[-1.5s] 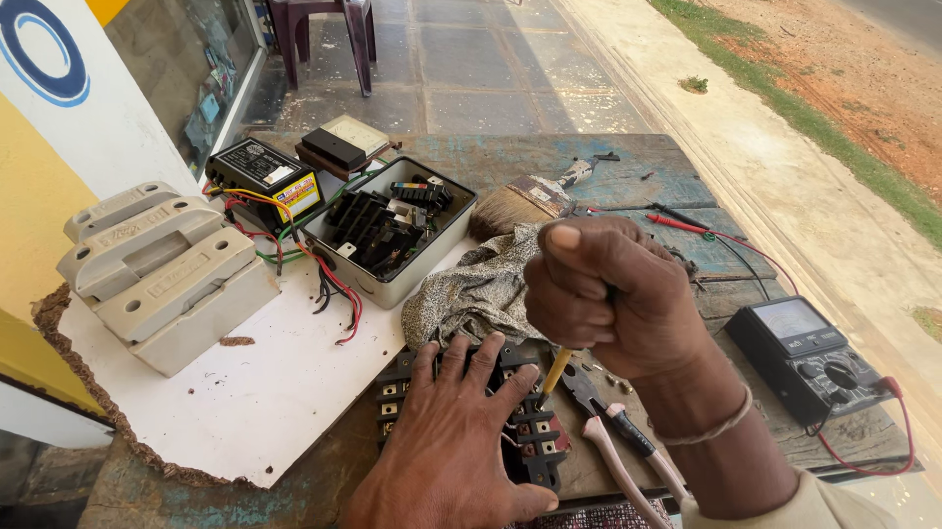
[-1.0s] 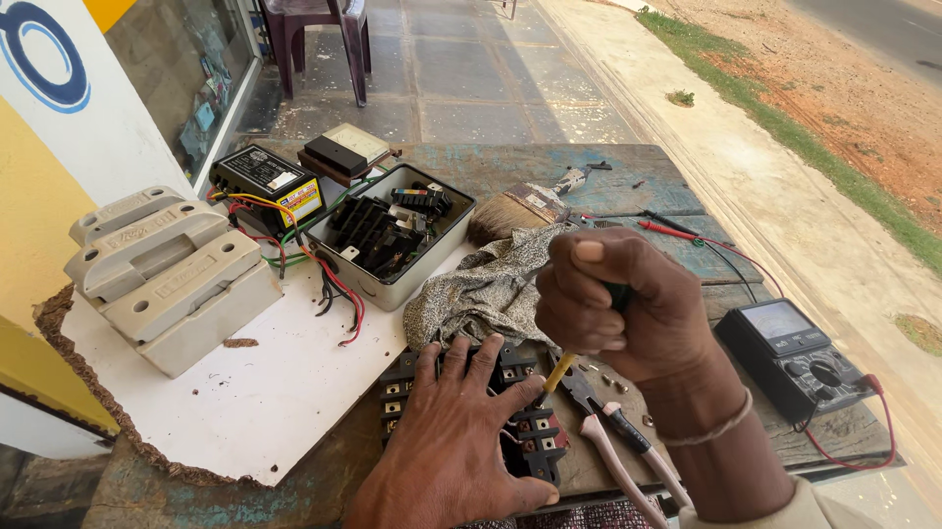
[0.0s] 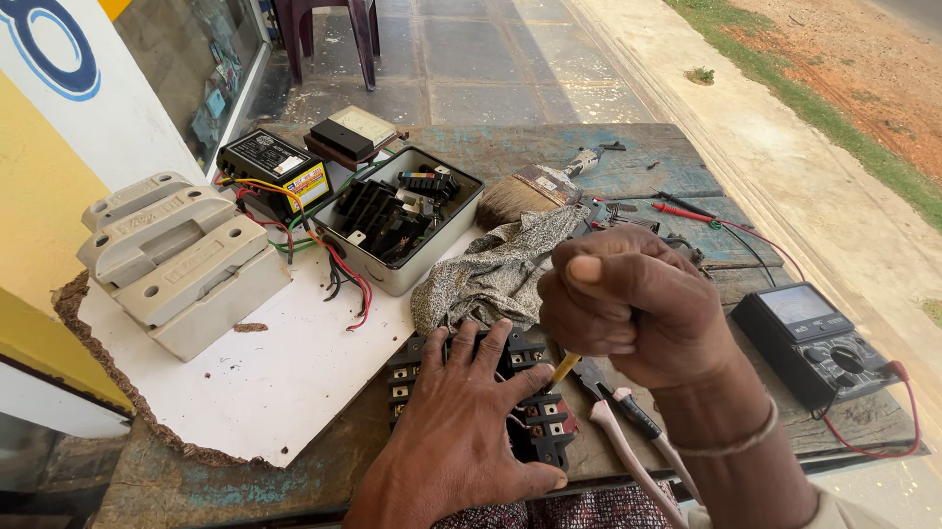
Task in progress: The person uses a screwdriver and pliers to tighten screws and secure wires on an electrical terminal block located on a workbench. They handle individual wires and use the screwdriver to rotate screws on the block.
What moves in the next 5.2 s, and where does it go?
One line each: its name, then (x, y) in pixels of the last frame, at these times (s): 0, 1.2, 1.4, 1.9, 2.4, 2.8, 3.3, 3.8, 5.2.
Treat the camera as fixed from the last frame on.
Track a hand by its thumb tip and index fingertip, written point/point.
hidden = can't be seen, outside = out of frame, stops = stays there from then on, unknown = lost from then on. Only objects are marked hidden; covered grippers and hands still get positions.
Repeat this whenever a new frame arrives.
screwdriver with green handle and yellow shaft: (587, 338) (588, 331) (584, 330) (590, 333) (697, 265) (561, 320) stops
small brass screw with square washer: hidden hidden hidden hidden hidden hidden hidden (684, 395) (610, 394)
left hand: (558, 488)/(547, 368) (545, 485)/(541, 371) (552, 488)/(541, 370) (552, 484)/(539, 367) (568, 476)/(528, 350) (587, 464)/(556, 363) (604, 445)/(599, 376) (642, 401)/(635, 385) (602, 394)/(602, 385)
right hand: (582, 247)/(615, 302) (621, 223)/(628, 296) (572, 192)/(584, 258) (633, 224)/(623, 293) (756, 105)/(722, 141) (569, 256)/(559, 242) (705, 397)/(690, 383) (693, 410)/(682, 392) (628, 405)/(617, 390)

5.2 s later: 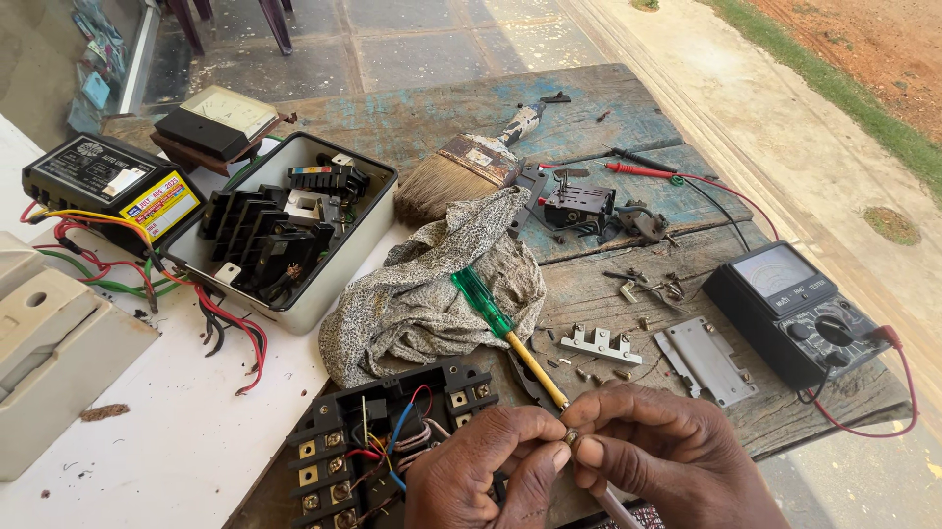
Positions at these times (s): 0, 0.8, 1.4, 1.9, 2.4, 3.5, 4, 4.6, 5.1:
small brass screw with square washer: (571, 436) (518, 459) (514, 457) (515, 454) (515, 452) (507, 453) stops
left hand: (560, 446)/(558, 433) (478, 518)/(485, 462) (488, 516)/(499, 447) (488, 513)/(498, 445) (485, 513)/(493, 448) (482, 511)/(489, 456) (480, 511)/(482, 439) (488, 517)/(490, 444) (482, 521)/(489, 442)
right hand: (593, 444)/(580, 420) (537, 451)/(530, 462) (530, 444)/(533, 462) (529, 442)/(531, 463) (534, 442)/(531, 452) (517, 442)/(525, 458) (518, 440)/(533, 466) (513, 442)/(530, 468) (524, 423)/(534, 461)

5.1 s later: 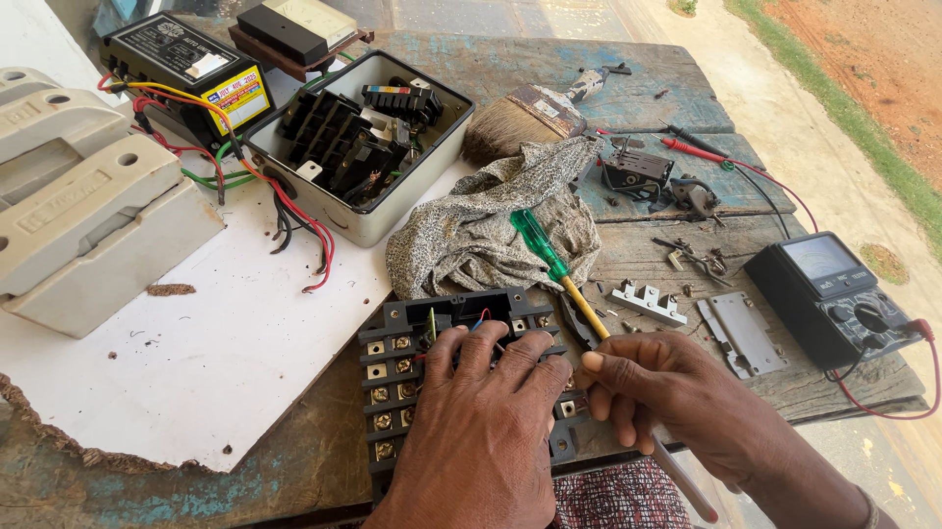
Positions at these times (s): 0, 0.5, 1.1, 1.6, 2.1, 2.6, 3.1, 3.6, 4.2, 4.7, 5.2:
screwdriver with green handle and yellow shaft: (564, 279) (567, 282) (666, 268) (657, 284) (657, 329) (663, 336) (705, 331) (727, 323) (683, 307) (704, 322) (700, 317)
left hand: (538, 441)/(550, 371) (546, 431)/(556, 368) (607, 365)/(603, 358) (590, 365)/(585, 353) (611, 376)/(605, 366) (619, 374)/(606, 375) (620, 394)/(605, 388) (657, 395)/(616, 357) (664, 380)/(645, 335) (666, 373)/(643, 347) (638, 363)/(641, 352)
right hand: (585, 358)/(586, 397) (577, 305)/(594, 309) (640, 318)/(640, 300) (633, 334)/(636, 310) (625, 375)/(620, 331) (678, 385)/(701, 241) (722, 335)/(778, 205) (687, 324)/(733, 165) (670, 349)/(731, 228) (655, 339)/(688, 227) (712, 369)/(689, 235)

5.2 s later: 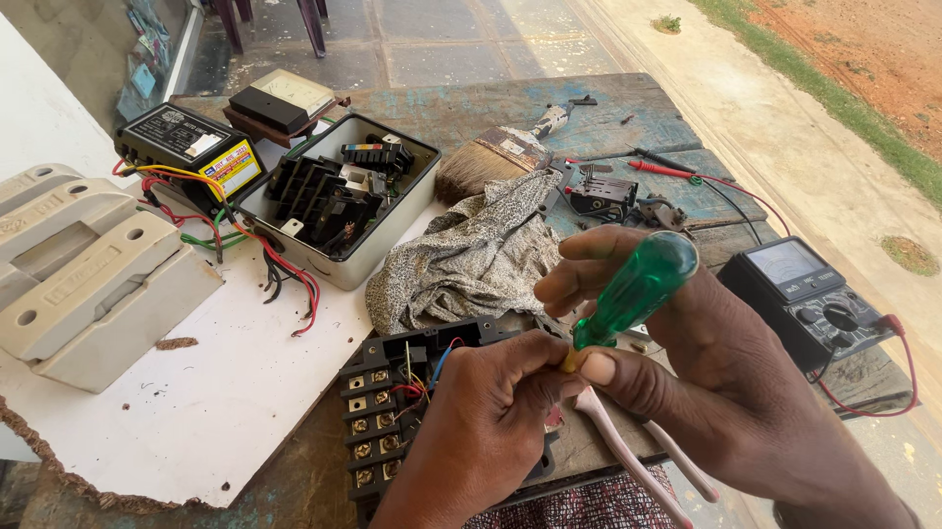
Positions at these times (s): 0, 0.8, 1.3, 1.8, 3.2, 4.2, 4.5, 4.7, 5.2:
screwdriver with green handle and yellow shaft: (595, 332) (580, 338) (579, 344) (589, 330) (590, 335) (588, 362) (583, 356) (584, 362) (522, 309)
left hand: (576, 377)/(581, 366) (567, 373)/(574, 371) (562, 387)/(575, 386) (582, 393)/(579, 374) (538, 492)/(499, 334) (540, 493)/(494, 339) (547, 488)/(497, 331) (549, 490)/(503, 330) (583, 412)/(555, 316)
right hand: (588, 376)/(580, 262) (594, 366)/(629, 216) (583, 349)/(608, 211) (563, 343)/(610, 213) (664, 216)/(647, 303) (620, 239)/(647, 326) (585, 287)/(622, 342) (617, 239)/(642, 322) (504, 215)/(535, 299)

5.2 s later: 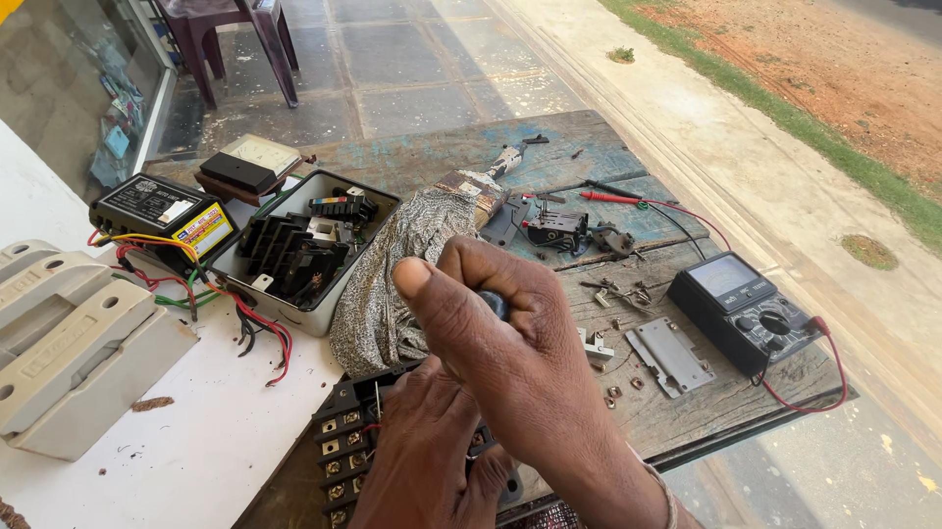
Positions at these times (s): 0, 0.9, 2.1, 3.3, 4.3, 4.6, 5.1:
screwdriver with green handle and yellow shaft: (471, 341) (441, 341) stops
small brass screw with square washer: hidden hidden (679, 391) (649, 378) (663, 392) (659, 390) (653, 401)
left hand: (527, 435)/(498, 346) (432, 326)/(433, 300) (650, 397)/(625, 388) (602, 395)/(596, 386) (653, 379)/(650, 372) (651, 382)/(651, 379) (640, 406)/(648, 390)
right hand: (419, 269)/(460, 337) (595, 377)/(590, 358) (693, 401)/(687, 397) (657, 386)/(654, 386) (675, 404)/(666, 404) (672, 401)/(661, 400) (663, 409)/(647, 406)

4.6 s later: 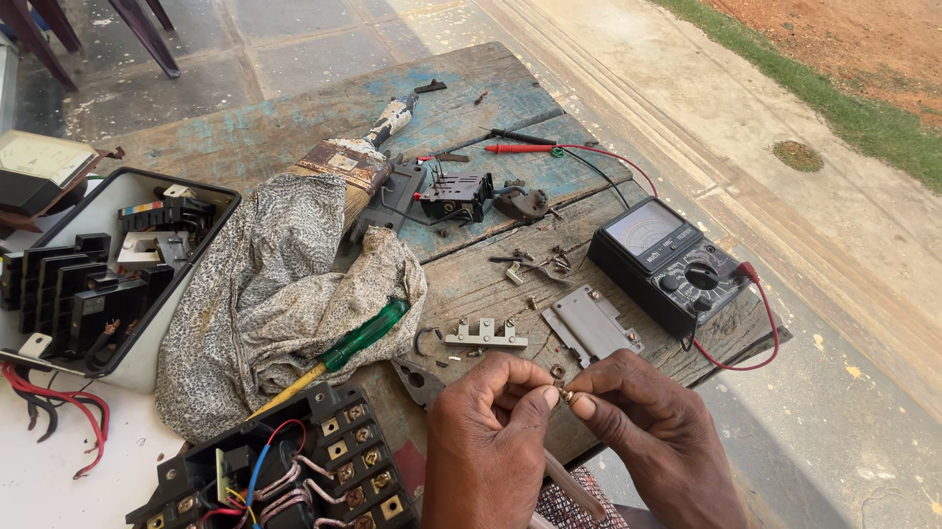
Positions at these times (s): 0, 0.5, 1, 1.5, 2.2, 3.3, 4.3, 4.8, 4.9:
small brass screw with square washer: (565, 394) (561, 407) (524, 461) (467, 468) (388, 495) (392, 489) (393, 497) (379, 498) (378, 498)
left hand: (552, 390)/(552, 385) (541, 422)/(548, 401) (512, 474)/(512, 453) (345, 514)/(342, 491) (336, 521)/(341, 506) outside/(349, 490) outside/(346, 487) outside/(343, 489) outside/(345, 487)
right hand: (582, 405)/(573, 402) (575, 412)/(562, 406) (544, 452)/(530, 459) (479, 461)/(477, 469) (389, 481)/(410, 518) (392, 491)/(411, 510) (394, 507)/(411, 483) (388, 507)/(400, 489) (388, 509)/(402, 487)

